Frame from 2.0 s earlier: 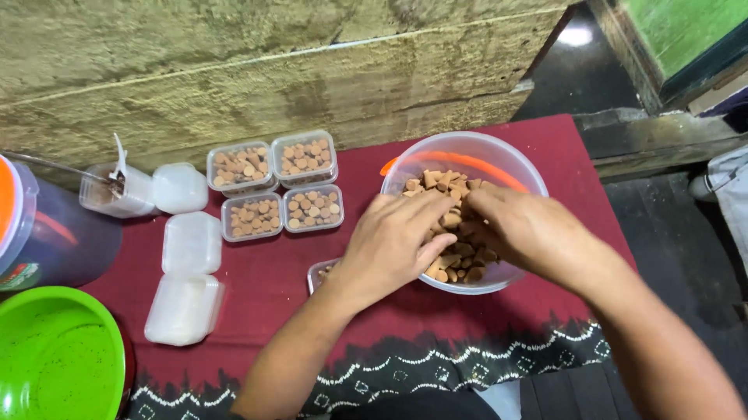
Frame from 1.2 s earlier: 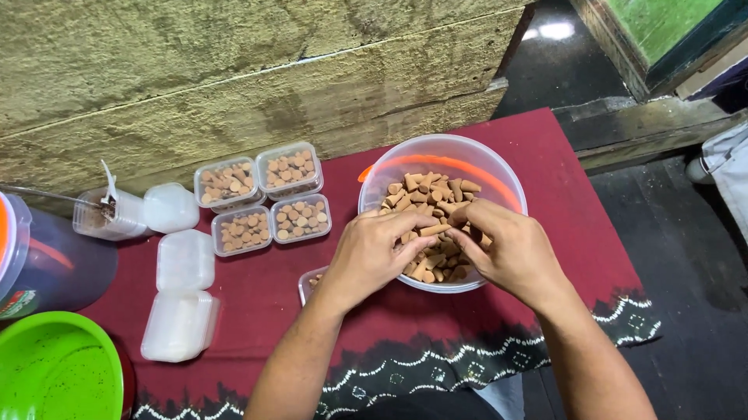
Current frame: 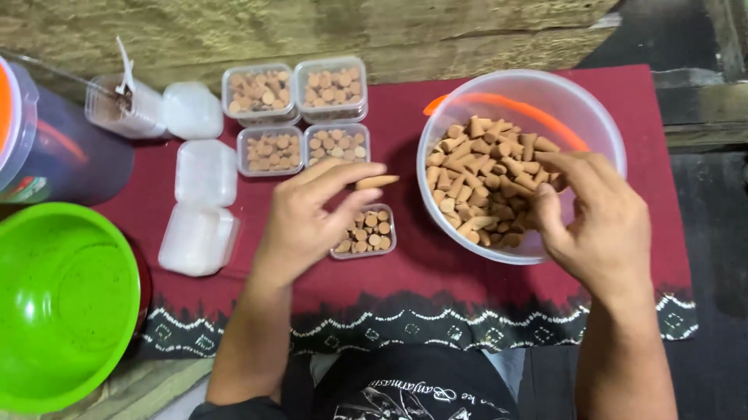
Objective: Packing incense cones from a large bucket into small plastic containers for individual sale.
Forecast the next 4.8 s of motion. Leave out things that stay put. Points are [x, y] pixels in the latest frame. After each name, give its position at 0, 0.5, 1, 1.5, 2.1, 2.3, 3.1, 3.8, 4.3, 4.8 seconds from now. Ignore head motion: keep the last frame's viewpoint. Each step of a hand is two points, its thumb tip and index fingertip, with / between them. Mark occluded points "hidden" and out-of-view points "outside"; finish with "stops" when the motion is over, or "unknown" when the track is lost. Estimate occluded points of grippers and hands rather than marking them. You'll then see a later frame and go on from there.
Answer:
tan incense cone: [375, 182] [341, 241] hidden hidden hidden hidden hidden hidden hidden hidden
left hand: [377, 194]/[381, 169] [342, 246]/[337, 249] [339, 245]/[349, 232] [318, 218]/[320, 212] [486, 170]/[474, 169] [499, 165]/[508, 157] [525, 170]/[522, 171] [514, 178]/[519, 176] [523, 172]/[518, 181] [518, 161]/[516, 163]
right hand: [549, 186]/[543, 160] [543, 183]/[536, 160] [541, 182]/[535, 163] [545, 184]/[537, 167] [557, 89]/[564, 49] [564, 72]/[542, 63] [579, 64]/[544, 76] [570, 72]/[542, 91] [567, 73]/[542, 93] [575, 69]/[552, 81]

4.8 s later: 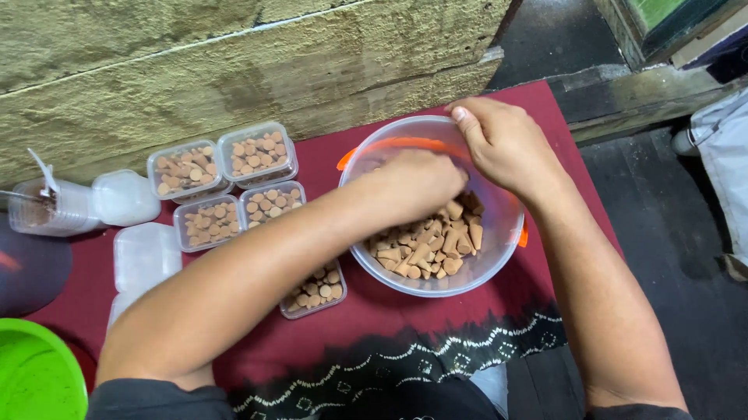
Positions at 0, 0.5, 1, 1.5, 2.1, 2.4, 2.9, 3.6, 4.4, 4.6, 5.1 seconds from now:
tan incense cone: hidden [433, 187] [428, 198] [427, 204] [427, 206] [430, 207] [433, 207] hidden hidden hidden hidden
left hand: [441, 191]/[441, 192] [416, 196]/[412, 179] [421, 202]/[416, 195] [424, 207]/[413, 207] [423, 209]/[411, 211] [420, 209]/[416, 211] [418, 208]/[416, 209] [258, 230]/[274, 217] [275, 311]/[282, 299] [272, 311]/[280, 300] [262, 314]/[273, 300]
right hand: [460, 108]/[448, 119] [439, 198]/[432, 178] [438, 205]/[432, 190] [437, 211]/[431, 201] [436, 212]/[440, 208] [434, 211]/[438, 208] [435, 211]/[435, 209] [437, 217]/[430, 207] [300, 275]/[300, 266] [292, 278]/[290, 269] [279, 289]/[276, 290]

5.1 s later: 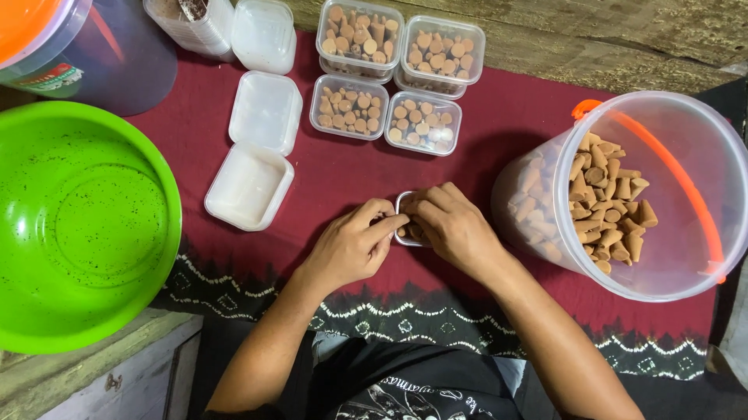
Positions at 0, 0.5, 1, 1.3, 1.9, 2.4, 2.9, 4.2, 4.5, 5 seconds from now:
tan incense cone: hidden hidden hidden hidden hidden hidden hidden [647, 229] [648, 226] [630, 187]
left hand: [387, 230]/[405, 221] [389, 228]/[403, 222] [388, 229]/[410, 225] [412, 220]/[429, 220] [591, 241]/[608, 243] [577, 243]/[598, 242] [572, 240]/[604, 241] [660, 244]/[663, 228] [652, 241]/[659, 224] [619, 204]/[626, 171]
right hand: [412, 212]/[411, 213] [418, 213]/[414, 207] [518, 303]/[518, 286] [686, 281]/[694, 283] [636, 200]/[627, 213] [641, 195]/[632, 205] [645, 191]/[638, 192] [656, 234]/[662, 242] [659, 236]/[669, 241] [675, 229]/[681, 224]

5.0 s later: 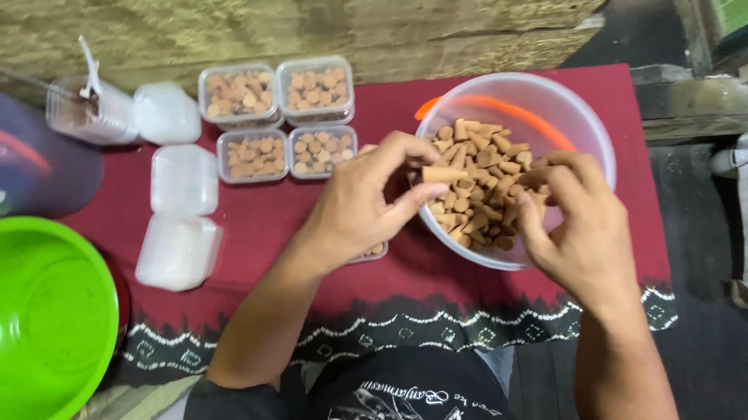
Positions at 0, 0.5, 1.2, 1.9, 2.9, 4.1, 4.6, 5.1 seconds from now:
tan incense cone: [443, 174] [329, 238] hidden hidden hidden hidden hidden hidden
pale cream incense cone: hidden hidden hidden hidden hidden [509, 161] [546, 168] hidden
left hand: [441, 190]/[434, 161] [334, 246]/[330, 236] [325, 247]/[327, 246] [351, 275]/[342, 230] [388, 228]/[397, 215] [454, 187]/[453, 180] [511, 187]/[505, 161] [501, 184]/[514, 186]
right hand: [524, 195]/[531, 189] [523, 187]/[525, 182] [520, 184]/[523, 183] [520, 187]/[520, 188] [481, 141]/[456, 130] [523, 155]/[503, 156] [546, 180]/[543, 161] [604, 119]/[609, 103]

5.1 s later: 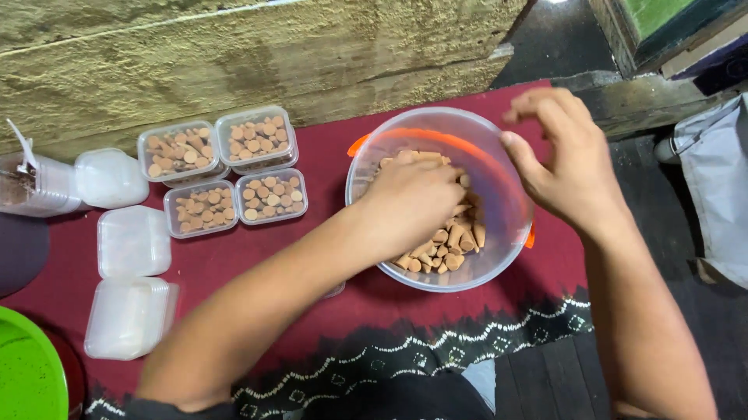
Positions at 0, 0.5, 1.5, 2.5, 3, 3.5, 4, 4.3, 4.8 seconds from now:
tan incense cone: hidden hidden [437, 192] [276, 262] hidden hidden hidden hidden hidden
left hand: [438, 202]/[450, 203] [455, 218]/[457, 196] [437, 205]/[436, 188] [283, 270]/[280, 253] [286, 274]/[292, 269] [289, 279]/[295, 272] [291, 268]/[288, 272] [282, 273]/[281, 279] [274, 294]/[277, 281]
right hand: [508, 134]/[509, 121] [493, 127]/[474, 110] [459, 196]/[466, 193] [476, 179]/[469, 166] [479, 180]/[475, 169] [477, 179]/[475, 170] [474, 175]/[475, 168] [344, 324]/[339, 303] [294, 279]/[295, 266]

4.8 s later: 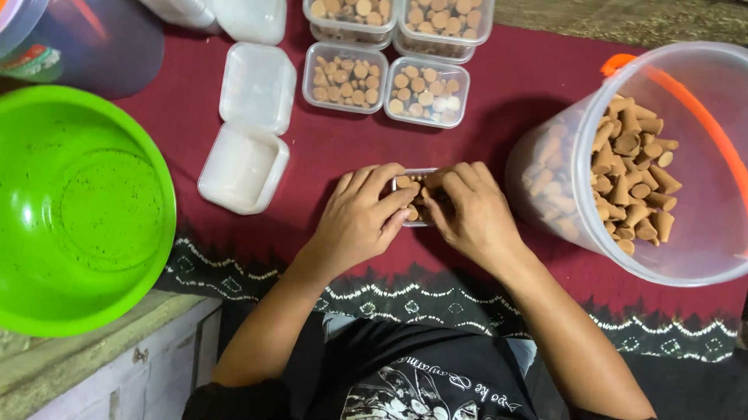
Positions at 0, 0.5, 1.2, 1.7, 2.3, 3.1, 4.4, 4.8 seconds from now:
left hand: [408, 209]/[413, 196] [405, 207]/[410, 195] [405, 205]/[410, 195] [409, 226]/[411, 210] [411, 199]/[413, 192] [461, 194]/[423, 209] [438, 184]/[438, 187] [400, 217]/[404, 202]
right hand: [425, 200]/[432, 186] [427, 206]/[431, 190] [432, 194]/[435, 191] [460, 210]/[448, 193] [570, 299]/[564, 278] [604, 185]/[614, 183] [660, 179]/[676, 157] [591, 194]/[581, 171]

